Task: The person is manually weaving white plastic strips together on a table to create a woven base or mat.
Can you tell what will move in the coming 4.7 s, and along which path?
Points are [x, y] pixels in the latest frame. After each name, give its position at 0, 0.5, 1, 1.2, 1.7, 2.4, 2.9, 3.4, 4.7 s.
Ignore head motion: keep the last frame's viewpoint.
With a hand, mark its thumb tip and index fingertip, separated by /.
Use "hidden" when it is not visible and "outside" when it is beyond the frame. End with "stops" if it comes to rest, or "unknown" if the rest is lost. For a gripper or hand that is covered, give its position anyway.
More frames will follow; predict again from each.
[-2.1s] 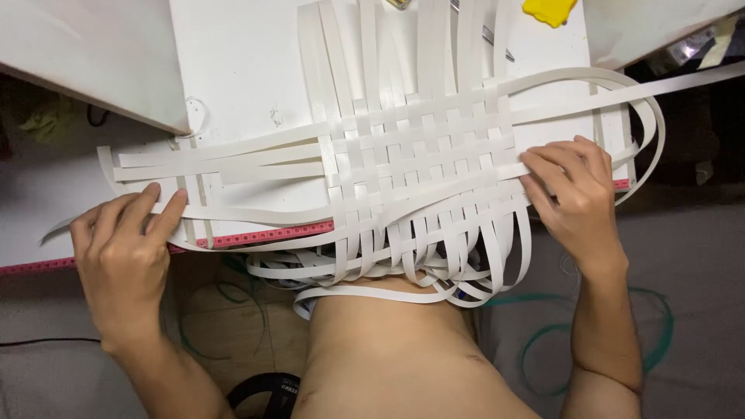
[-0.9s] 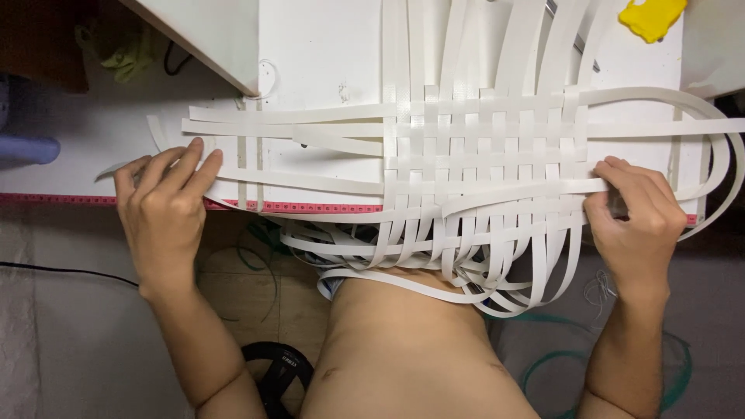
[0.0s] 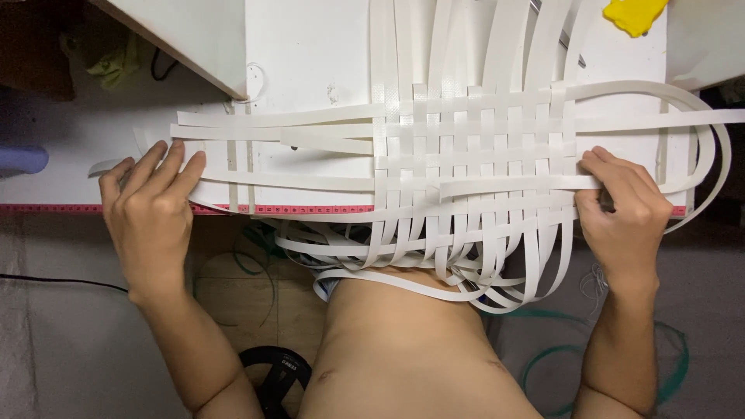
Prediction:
white plastic weaving strip: [563, 182] [565, 175] [574, 167] [580, 162] [582, 163] [590, 156] [586, 159] [591, 156] [598, 155]
left hand: [175, 177]/[201, 155] [175, 181]/[184, 161] [216, 161]/[225, 157] [212, 167]/[219, 155] [193, 171]/[206, 157] [174, 167]/[182, 149] [191, 178]/[198, 159] [199, 188]/[206, 174] [194, 192]/[223, 178]
right hand: [603, 186]/[583, 162] [604, 169]/[590, 155] [618, 175]/[627, 151] [612, 163]/[630, 171] [604, 150]/[612, 171] [626, 147]/[641, 175] [625, 153]/[635, 161] [650, 159]/[652, 173] [660, 180]/[658, 196]

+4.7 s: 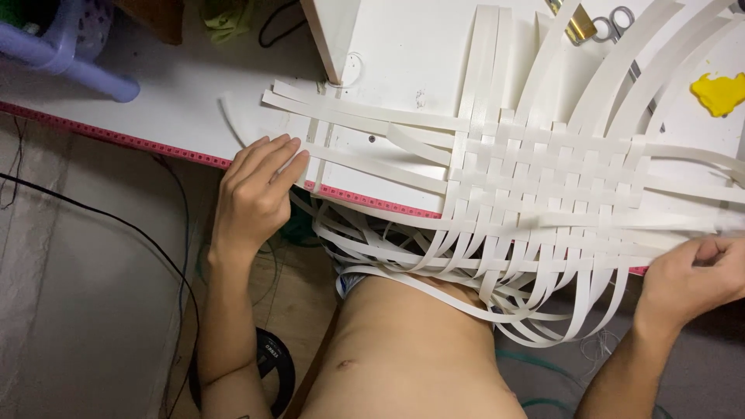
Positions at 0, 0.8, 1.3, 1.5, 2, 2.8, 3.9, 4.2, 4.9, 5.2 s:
white plastic weaving strip: [652, 220] [660, 227] [666, 229] [648, 227] [635, 222] [604, 228] [566, 219] [543, 208] [531, 202] [510, 199]
long white plastic strip: [452, 225] [500, 223] stops
left hand: [275, 162]/[306, 155] [339, 186]/[343, 151] [353, 182]/[346, 151] [352, 178]/[346, 151] [350, 176]/[346, 152] [348, 178]/[346, 152] [355, 181]/[353, 154] [467, 221]/[452, 191] [471, 183]/[468, 195] [431, 174]/[421, 199]
right hand: [710, 258]/[707, 273] [711, 238]/[726, 230] [728, 250]/outside [712, 241]/[732, 224] [726, 234]/[729, 217] [698, 250]/[663, 228] [602, 261]/[606, 217] [599, 261]/[591, 219] [610, 254]/[594, 220] [608, 253]/[592, 221]

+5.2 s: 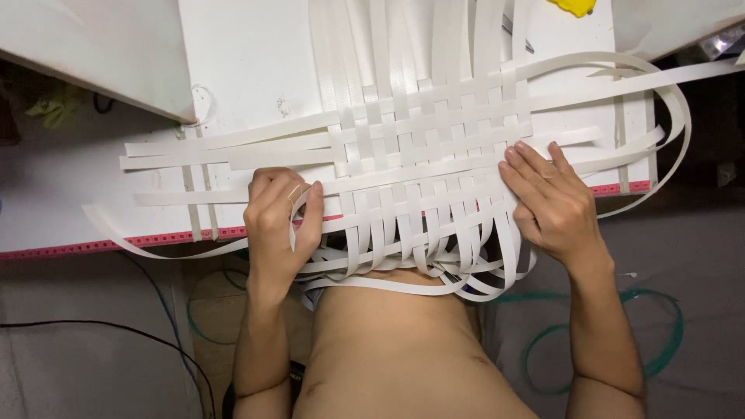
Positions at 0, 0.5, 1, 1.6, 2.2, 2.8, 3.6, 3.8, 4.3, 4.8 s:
white plastic weaving strip: [402, 176] [391, 182] [392, 180] [385, 179] [388, 178] [387, 179] [386, 181] [386, 181] [376, 186] [372, 186]
left hand: [313, 181]/[315, 209] [290, 190]/[287, 222] [281, 191]/[283, 213] [267, 191]/[262, 219] [268, 191]/[263, 221] [272, 195]/[267, 214] [270, 196]/[266, 216] [264, 192]/[258, 213] [232, 201]/[226, 219] [228, 203]/[221, 231]
right hand: [521, 190]/[495, 165] [526, 184]/[500, 163] [525, 182]/[500, 161] [531, 176]/[512, 148] [530, 177]/[519, 140] [537, 179]/[519, 143] [525, 181]/[504, 151] [529, 184]/[504, 151] [529, 188]/[504, 156] [535, 188]/[504, 156]

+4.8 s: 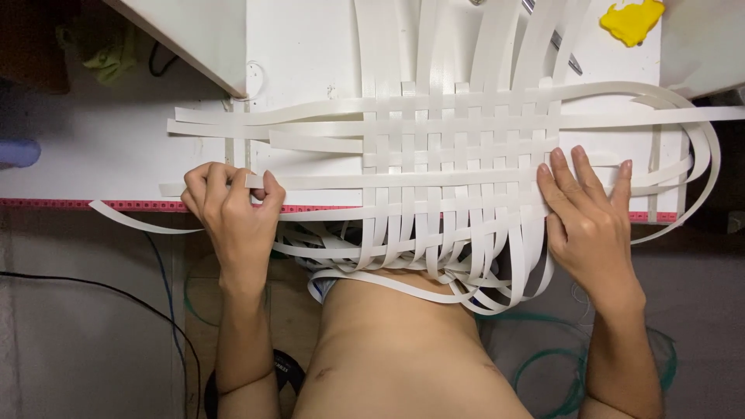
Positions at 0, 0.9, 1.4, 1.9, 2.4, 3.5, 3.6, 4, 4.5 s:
white plastic weaving strip: [403, 179] [397, 179] [396, 178] [395, 177] [412, 162] [727, 187] [733, 182] [706, 187] [728, 179]
left hand: [264, 175]/[254, 200] [241, 178]/[233, 187] [229, 173]/[227, 191] [220, 185]/[246, 208] [384, 208]/[393, 194] [386, 200]/[399, 189] stops
right hand: [563, 203]/[537, 167] [562, 206]/[538, 169] [566, 206]/[540, 169] [547, 180]/[552, 166] [566, 179]/[565, 159] outside outside outside outside

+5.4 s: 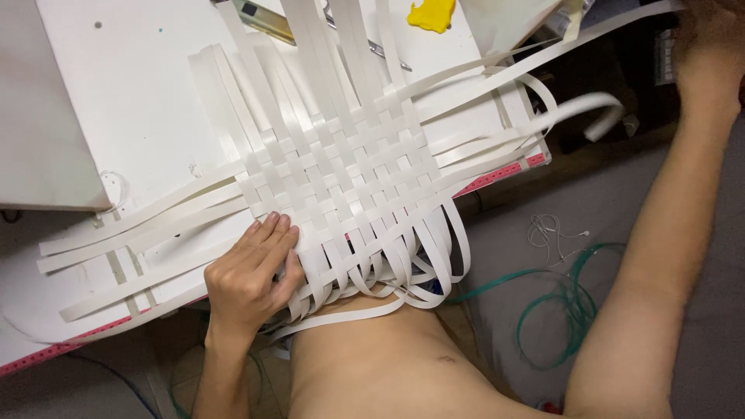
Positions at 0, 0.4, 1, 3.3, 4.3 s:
long white plastic strip: [317, 237] [317, 237] [317, 237] [333, 235] [289, 252]
left hand: [286, 244]/[295, 232] [282, 244]/[292, 232] [283, 244]/[293, 232] [207, 256]/[194, 222] [198, 255]/[192, 223]
right hand: [692, 11]/[683, 13] [708, 47]/[744, 34] [568, 112]/[550, 116] [597, 121]/[596, 107] [485, 153]/[476, 146]

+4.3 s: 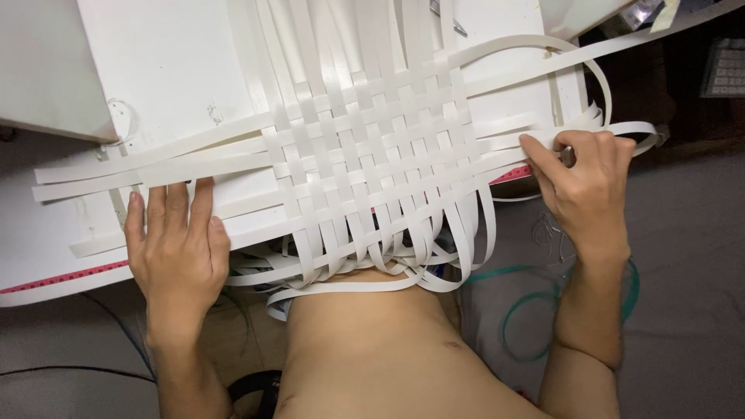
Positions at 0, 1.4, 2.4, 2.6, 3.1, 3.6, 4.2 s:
white plastic weaving strip: [623, 128] [623, 128] [623, 128] [623, 128] [623, 128] [623, 128] [638, 119]
long white plastic strip: [303, 222] [333, 211] [305, 230] [302, 229] [305, 222] [305, 222] [319, 220]
left hand: [209, 215]/[205, 178] [213, 225]/[201, 182] [234, 256]/[242, 237] [233, 255]/[240, 236] [232, 251]/[239, 229] stops
right hand: [532, 147]/[525, 138] [557, 147]/[551, 137] [516, 166]/[504, 157] [516, 161]/[517, 150] [611, 142]/[613, 131] [578, 150]/[569, 156] [697, 99]/[674, 83]

